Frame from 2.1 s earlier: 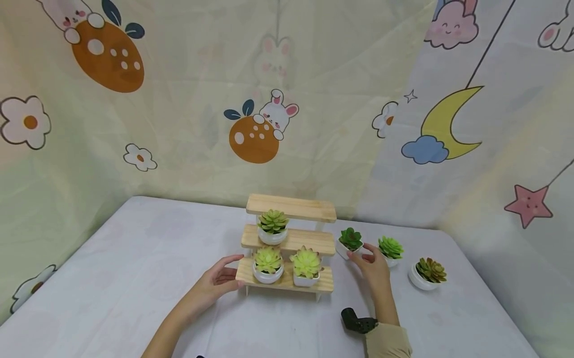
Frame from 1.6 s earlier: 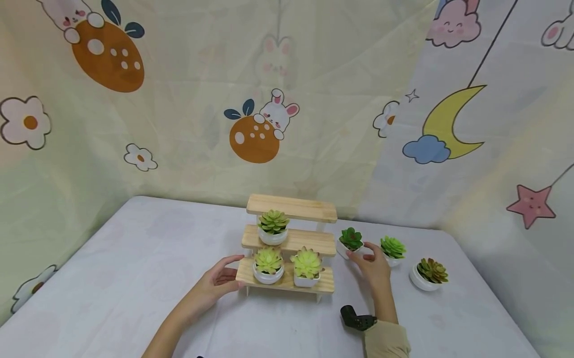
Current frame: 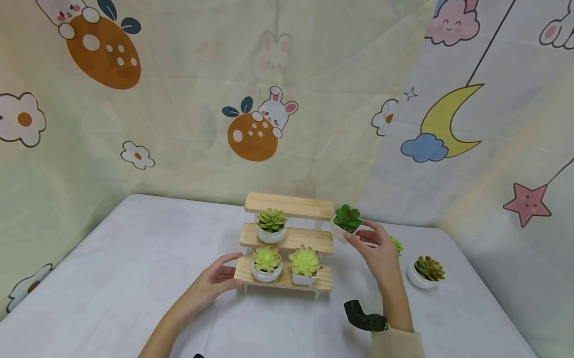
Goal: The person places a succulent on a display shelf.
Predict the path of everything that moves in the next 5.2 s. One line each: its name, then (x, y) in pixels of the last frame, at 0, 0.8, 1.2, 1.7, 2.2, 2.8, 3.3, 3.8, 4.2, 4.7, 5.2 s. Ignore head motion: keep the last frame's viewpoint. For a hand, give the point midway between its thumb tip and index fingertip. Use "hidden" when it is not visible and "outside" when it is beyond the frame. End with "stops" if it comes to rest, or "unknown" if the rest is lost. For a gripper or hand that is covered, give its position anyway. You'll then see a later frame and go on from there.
dark green succulent in square white pot: (345, 224) (327, 228) (319, 227) (316, 227) (312, 227) (307, 227) stops
right hand: (359, 229) (338, 231) (329, 232) (325, 232) (320, 230) (315, 231) (315, 231) (316, 231) (318, 232) (341, 231) (366, 232)

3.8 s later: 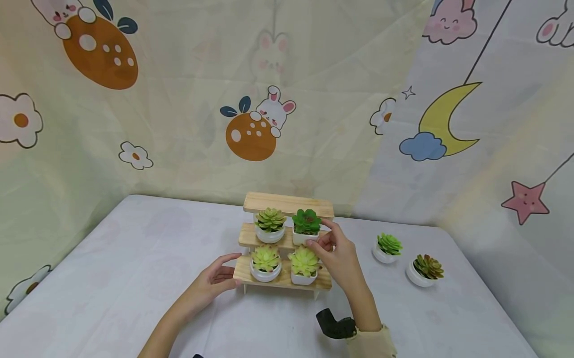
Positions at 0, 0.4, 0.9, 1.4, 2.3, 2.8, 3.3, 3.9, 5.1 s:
bright green succulent in round white pot: (387, 249) (387, 249) (387, 249) (387, 249) (387, 249) (389, 249) (383, 249) (367, 247) (364, 248)
right hand: (315, 231) (317, 231) (340, 230) (365, 231) (389, 239) (393, 244) (394, 247) (376, 252) (370, 253)

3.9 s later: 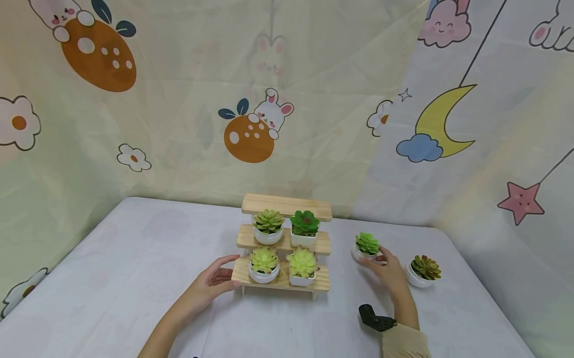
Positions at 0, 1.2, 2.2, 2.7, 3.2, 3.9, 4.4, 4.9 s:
bright green succulent in round white pot: (365, 248) (362, 248) (364, 237) (362, 226) (352, 220) (345, 216) (341, 213) (328, 204)
right hand: (374, 253) (368, 254) (367, 242) (364, 230) (353, 225) (344, 223) (342, 219) (330, 209)

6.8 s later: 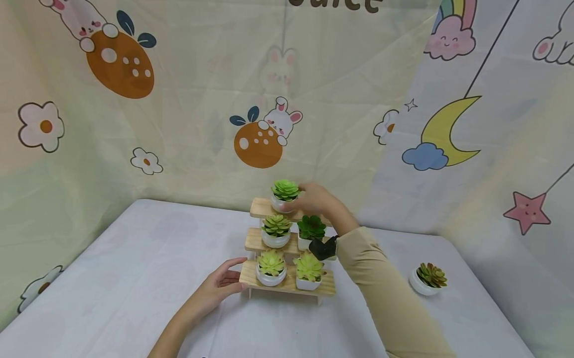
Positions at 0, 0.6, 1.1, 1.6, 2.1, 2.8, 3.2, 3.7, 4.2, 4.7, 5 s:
right hand: (290, 195) (285, 197) (286, 197) (287, 197) (301, 196) (350, 216) (380, 234) (416, 251) (432, 261) (436, 271) (436, 272)

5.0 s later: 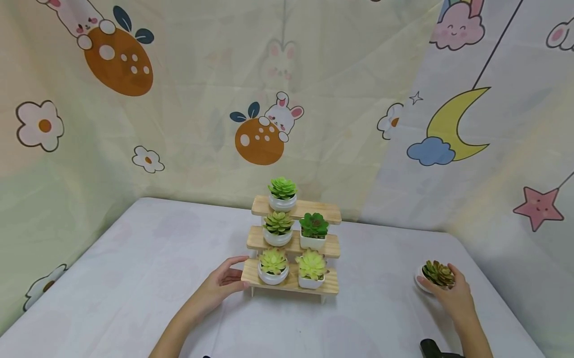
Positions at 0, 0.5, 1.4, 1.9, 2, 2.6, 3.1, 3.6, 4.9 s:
reddish succulent in round white pot: (434, 276) (434, 276) (434, 277) (430, 270) (430, 268) (421, 262) (414, 257) (400, 238) (342, 204)

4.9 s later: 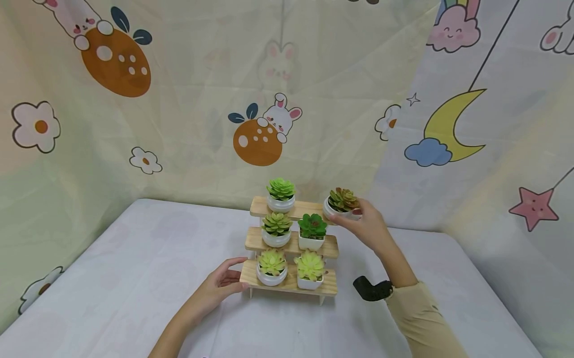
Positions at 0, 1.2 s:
reddish succulent in round white pot: (341, 205) (318, 196)
right hand: (343, 207) (324, 198)

